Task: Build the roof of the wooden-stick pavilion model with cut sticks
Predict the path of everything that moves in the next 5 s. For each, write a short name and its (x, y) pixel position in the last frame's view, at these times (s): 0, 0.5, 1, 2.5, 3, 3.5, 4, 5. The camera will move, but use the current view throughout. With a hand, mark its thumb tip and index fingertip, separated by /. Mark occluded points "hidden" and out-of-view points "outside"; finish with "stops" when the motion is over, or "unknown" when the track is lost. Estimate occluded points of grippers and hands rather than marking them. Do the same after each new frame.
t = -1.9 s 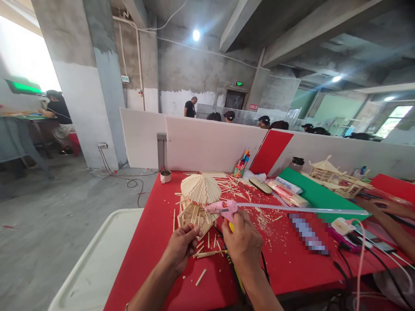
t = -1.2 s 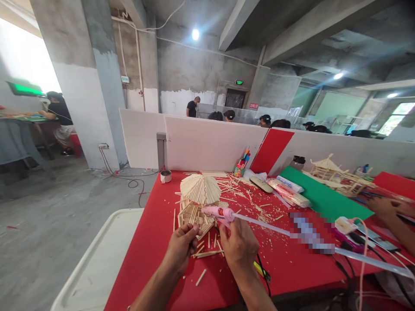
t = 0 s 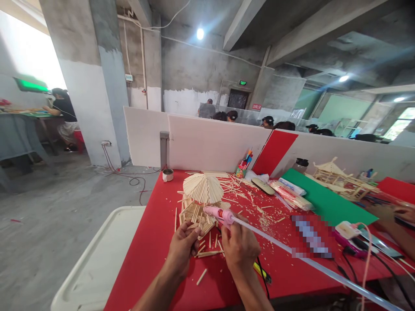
pink hot glue gun: (222, 215) (223, 216) (285, 250) (290, 258) stops
left hand: (203, 226)/(194, 224) (204, 223)/(193, 217) (203, 220)/(193, 215) (195, 218)/(194, 225) (198, 219)/(196, 224) (199, 218)/(196, 226) stops
right hand: (228, 222)/(230, 209) (230, 223)/(233, 212) (273, 251)/(283, 253) (204, 226)/(199, 207) (203, 225)/(198, 208) (204, 224)/(198, 207) stops

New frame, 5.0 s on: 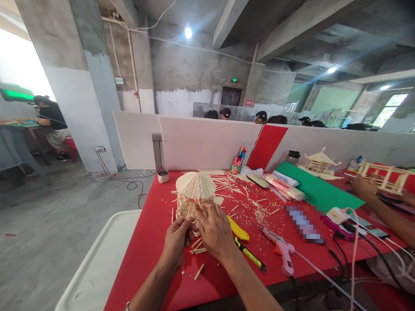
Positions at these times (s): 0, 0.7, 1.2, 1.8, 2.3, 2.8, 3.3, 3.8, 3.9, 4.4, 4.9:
thin wooden stick: hidden hidden (208, 249) (208, 249) (208, 249) (205, 248) (205, 239) (197, 220) (197, 220) (199, 225) (215, 240)
left hand: (194, 216)/(193, 224) (192, 217)/(191, 224) (190, 236)/(188, 237) (192, 244)/(192, 251) (179, 250)/(179, 252) (189, 249)/(191, 257) (202, 242)/(198, 249) (195, 214)/(198, 222) (196, 213)/(198, 222) (200, 221)/(200, 230) (218, 244)/(219, 241)
right hand: (200, 221)/(193, 205) (200, 222)/(193, 206) (225, 233)/(221, 229) (223, 249)/(217, 238) (222, 245)/(216, 248) (220, 238)/(215, 240) (205, 232)/(199, 240) (192, 224)/(188, 231) (191, 224)/(188, 232) (194, 234)/(189, 243) (232, 273)/(246, 245)

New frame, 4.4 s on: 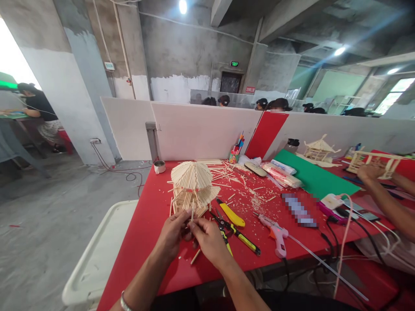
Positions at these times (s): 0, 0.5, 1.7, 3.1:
yellow utility knife: (231, 213) (231, 213) (247, 252) (233, 209)
thin wooden stick: (193, 214) (208, 229) (224, 226) (195, 226)
left hand: (194, 210)/(195, 219) (212, 232)/(213, 229) (226, 235)/(223, 241) (198, 214)/(197, 213)
right hand: (188, 223)/(184, 231) (226, 257)/(240, 231) (246, 263)/(238, 238) (196, 238)/(189, 245)

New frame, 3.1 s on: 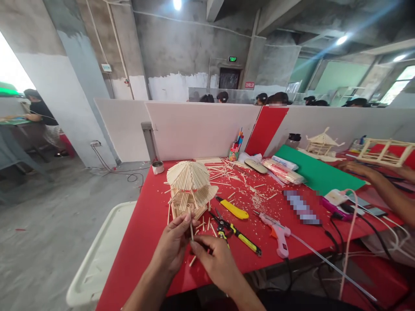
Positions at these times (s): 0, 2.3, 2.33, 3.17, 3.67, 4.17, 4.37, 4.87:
yellow and black cutting pliers: (228, 231) (228, 231) (228, 231) (228, 231) (228, 231) (228, 231) (227, 233) (240, 264)
thin wooden stick: (191, 230) (186, 212) (186, 212) (191, 238) (213, 269) (205, 229) (205, 222) (213, 217)
right hand: (192, 242)/(186, 249) (186, 212)/(180, 218) (186, 212)/(180, 218) (196, 249)/(193, 266) (221, 271)/(221, 278) (225, 258)/(235, 225) (234, 257)/(238, 226) (258, 267)/(216, 277)

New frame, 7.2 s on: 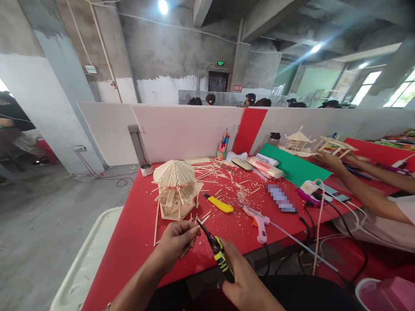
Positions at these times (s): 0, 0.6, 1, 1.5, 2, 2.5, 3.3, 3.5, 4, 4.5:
pink hot glue gun: (259, 220) (259, 220) (259, 220) (255, 218) (268, 215) (228, 202) (201, 195) (201, 195) (200, 196) (227, 201)
yellow and black cutting pliers: (217, 249) (209, 223) (213, 218) (201, 226) stops
thin wooden stick: (202, 222) (192, 219) (178, 213) (176, 214) (174, 207) (175, 204) (178, 201) (178, 200) (178, 201) (177, 216)
left hand: (201, 228)/(199, 237) (192, 220)/(190, 223) (180, 219)/(179, 220) (179, 223)/(180, 222) (177, 210)/(175, 213) (176, 205)/(176, 206) (176, 203)/(175, 206) (176, 203)/(175, 206) (176, 204)/(174, 208) (180, 220)/(177, 227)
right hand: (225, 282)/(212, 240) (217, 236)/(205, 243) (222, 239)/(224, 225) (251, 223)/(257, 216) (257, 218)/(261, 222) (225, 215)/(227, 217) (201, 202)/(206, 203) (201, 202)/(205, 203) (202, 203)/(205, 204) (226, 206)/(229, 207)

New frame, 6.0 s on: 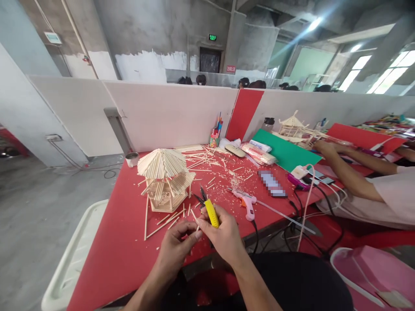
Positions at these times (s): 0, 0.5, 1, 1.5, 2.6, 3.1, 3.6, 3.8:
yellow utility knife: (210, 211) (210, 235) (205, 237) (221, 202) (184, 226) (175, 215) (184, 240) (184, 240)
thin wooden stick: (196, 221) (190, 226) (182, 235) (163, 253) (167, 205) (164, 196) (164, 193) (165, 193)
left hand: (204, 231)/(203, 231) (194, 231)/(195, 226) (189, 240)/(189, 243) (162, 259)/(162, 265) (169, 209)/(173, 210) (167, 203)/(163, 204) (167, 199)/(162, 198) (167, 199)/(161, 199)
right hand: (198, 219)/(201, 215) (216, 240)/(211, 233) (216, 232)/(207, 221) (233, 206)/(227, 202) (187, 215)/(184, 212) (170, 203)/(165, 197) (169, 200)/(163, 188) (169, 199)/(163, 187)

